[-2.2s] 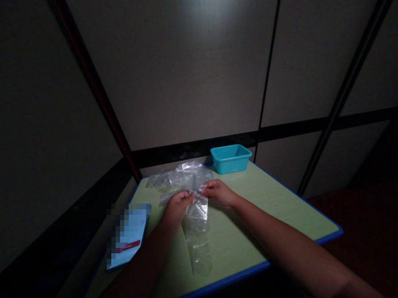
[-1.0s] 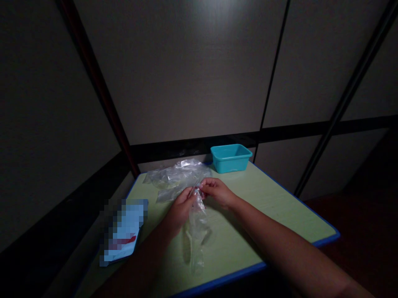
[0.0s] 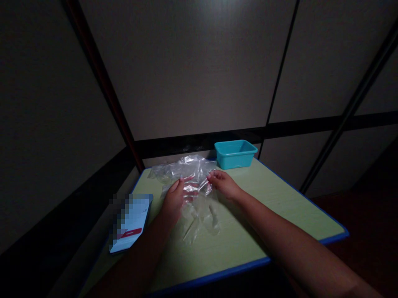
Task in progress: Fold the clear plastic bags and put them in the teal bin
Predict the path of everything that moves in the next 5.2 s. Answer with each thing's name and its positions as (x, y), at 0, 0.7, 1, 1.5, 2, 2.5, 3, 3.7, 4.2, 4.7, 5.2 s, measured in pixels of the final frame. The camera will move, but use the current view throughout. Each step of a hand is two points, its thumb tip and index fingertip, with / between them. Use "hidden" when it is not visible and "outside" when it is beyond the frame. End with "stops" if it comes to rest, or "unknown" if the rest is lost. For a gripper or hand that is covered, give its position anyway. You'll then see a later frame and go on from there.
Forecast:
clear plastic glove-shaped bag: (198, 201) (200, 203) (202, 199) (204, 199) (205, 198) (201, 187) (201, 193) (206, 193) (203, 193) (197, 188) (197, 193)
left hand: (186, 176)/(192, 179) (184, 177)/(187, 179) (189, 183)/(186, 178) (201, 194)/(196, 194) (196, 188)/(193, 192) (184, 180)/(181, 185) (180, 176)/(184, 179) (204, 194)/(200, 180) (203, 191)/(200, 177) (181, 177)/(185, 170) (172, 176)/(182, 170)
right hand: (206, 176)/(210, 181) (208, 170)/(211, 176) (211, 168)/(214, 174) (212, 169)/(214, 172) (212, 169)/(214, 172) (219, 166)/(220, 169) (216, 171)/(216, 171) (214, 168)/(215, 172) (213, 170)/(214, 173) (212, 171)/(214, 176) (213, 168)/(217, 169)

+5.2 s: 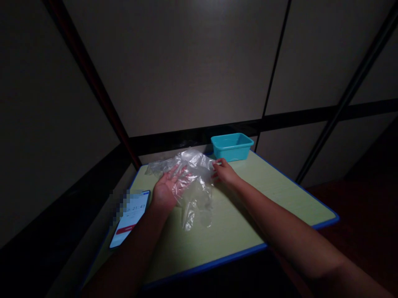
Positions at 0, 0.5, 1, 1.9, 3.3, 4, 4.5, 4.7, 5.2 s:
clear plastic glove-shaped bag: (195, 187) (198, 195) (197, 196) (207, 209) (203, 215) (206, 219) (206, 225) (206, 221) (209, 207)
left hand: (169, 171)/(179, 165) (178, 173)/(191, 172) (176, 174)/(187, 173) (205, 197)/(208, 187) (207, 208)/(201, 186) (216, 209)/(216, 185) (219, 207)/(214, 187) (215, 209)/(209, 187) (209, 206)/(205, 187)
right hand: (210, 162)/(214, 163) (210, 160)/(209, 159) (208, 165)/(213, 173) (219, 180)/(220, 181) (214, 204)/(211, 185) (214, 188)/(212, 174) (210, 197)/(207, 180) (209, 196)/(207, 180) (217, 188)/(217, 172)

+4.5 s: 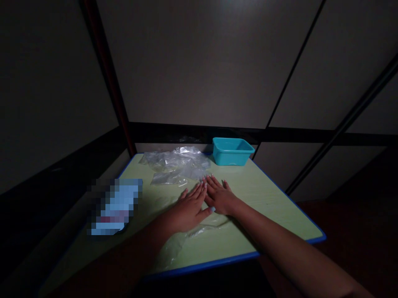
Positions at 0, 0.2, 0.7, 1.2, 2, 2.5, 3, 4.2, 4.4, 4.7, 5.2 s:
clear plastic glove-shaped bag: (195, 225) (195, 222) (200, 207) (198, 202) (194, 210) (196, 208) (192, 211) (199, 207) (198, 209) (199, 210) (196, 213)
left hand: (212, 209)/(209, 188) (207, 210)/(204, 187) (202, 207)/(199, 187) (194, 201)/(193, 183) unknown
right hand: (203, 197)/(202, 180) (203, 196)/(202, 180) (212, 190)/(214, 174) (221, 210)/(210, 182) (223, 230)/(204, 205) (230, 238)/(207, 217) (223, 246)/(197, 218) (208, 189)/(206, 172) (205, 191)/(202, 176) (207, 194)/(207, 177) (215, 213)/(212, 177)

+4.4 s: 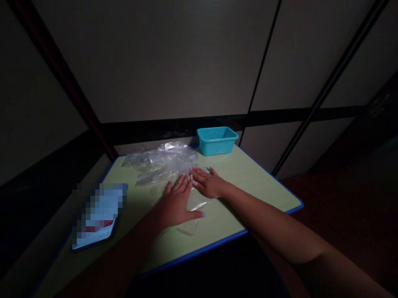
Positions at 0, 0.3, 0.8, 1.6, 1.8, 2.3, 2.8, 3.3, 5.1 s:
clear plastic glove-shaped bag: (188, 202) (190, 202) (186, 206) (186, 210) (187, 209) (188, 211) (186, 211) (185, 207) (186, 207)
left hand: (202, 215)/(192, 179) (194, 232)/(193, 185) (183, 246)/(192, 191) (191, 196)/(186, 175) (191, 202)/(185, 175) (199, 204)/(195, 178) (196, 204)/(191, 179) (191, 200)/(182, 174) (169, 169)/(167, 173)
right hand: (194, 184)/(190, 170) (196, 186)/(195, 169) (205, 202)/(200, 169) (196, 219)/(187, 179) (204, 207)/(199, 173) (200, 183)/(199, 168) (198, 185)/(198, 170) (204, 180)/(204, 166) (206, 174)/(205, 165)

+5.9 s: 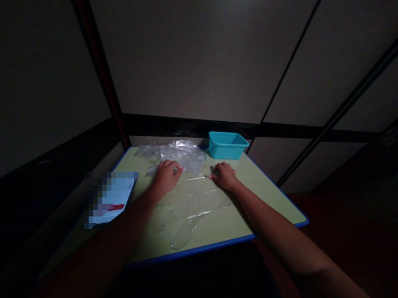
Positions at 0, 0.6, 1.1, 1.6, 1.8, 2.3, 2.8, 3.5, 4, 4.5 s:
left hand: (182, 169)/(180, 171) (182, 174)/(186, 172) (188, 168)/(190, 173) (190, 171)/(191, 182) (190, 176)/(191, 187) (192, 178)/(191, 192) (194, 186)/(196, 173) (194, 193)/(191, 177) (193, 196)/(191, 177) (197, 206)/(198, 178)
right hand: (208, 175)/(215, 172) (211, 175)/(212, 172) (211, 171)/(212, 174) (215, 164)/(215, 173) (215, 164)/(215, 172) (214, 166)/(215, 173) (214, 169)/(212, 167) (211, 185)/(208, 172) (209, 187)/(208, 170) (211, 184)/(210, 170)

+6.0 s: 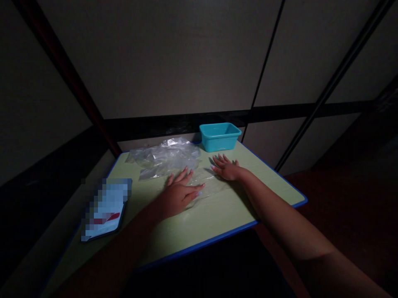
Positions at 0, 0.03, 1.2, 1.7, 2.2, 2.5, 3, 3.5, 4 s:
left hand: (197, 193)/(203, 187) (196, 192)/(202, 185) (194, 226)/(194, 199) (198, 209)/(192, 195) (194, 218)/(193, 198) (198, 197)/(191, 197) (196, 189)/(192, 192) (188, 178)/(189, 183) (191, 206)/(190, 192)

